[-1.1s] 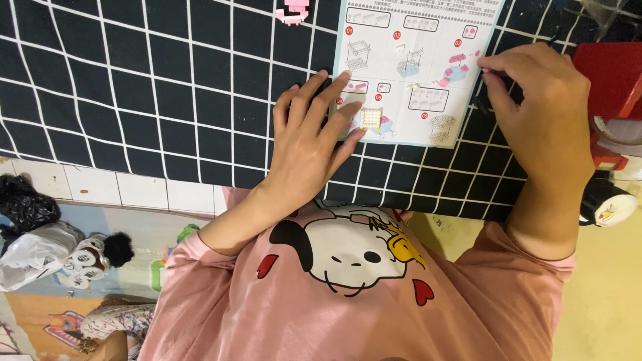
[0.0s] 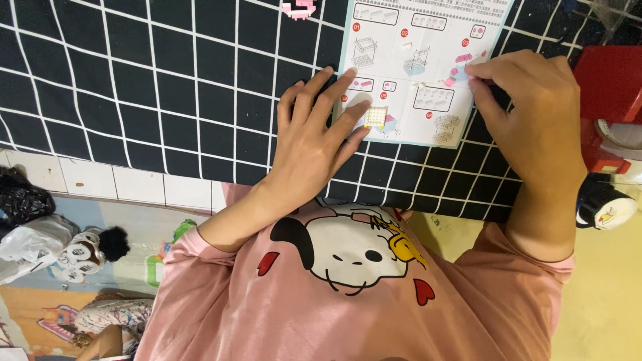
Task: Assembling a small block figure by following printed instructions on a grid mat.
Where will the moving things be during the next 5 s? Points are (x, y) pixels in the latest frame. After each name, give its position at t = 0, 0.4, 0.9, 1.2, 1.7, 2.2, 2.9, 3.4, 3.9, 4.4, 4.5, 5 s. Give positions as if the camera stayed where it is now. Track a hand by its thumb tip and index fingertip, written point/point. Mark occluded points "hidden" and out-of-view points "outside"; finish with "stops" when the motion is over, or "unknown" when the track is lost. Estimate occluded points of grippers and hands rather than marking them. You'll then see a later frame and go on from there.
pink and white block assembly: (302, 2) (302, 2) (302, 2) (302, 2) (302, 2) (302, 2) (302, 2) (302, 2) outside (353, 51) (354, 54) (369, 87)
left hand: (368, 124)/(363, 104) (368, 125)/(362, 102) (368, 125)/(361, 98) (368, 124)/(363, 100) (368, 135)/(364, 115) (366, 140)/(365, 119) (364, 142)/(359, 120) (295, 57)/(298, 32) (322, 1)/outside (344, 65)/(361, 52) (349, 71)/(361, 57) (370, 107)/(373, 95)
right hand: (475, 79)/(472, 73) (475, 79)/(471, 72) (473, 80)/(470, 75) (472, 81)/(470, 76) (510, 62)/(500, 45) (507, 59)/(472, 31) (445, 120)/(440, 109) (424, 109)/(422, 95) (418, 116)/(412, 108) (406, 93)/(411, 90) (400, 93)/(406, 85) (372, 105)/(377, 84)

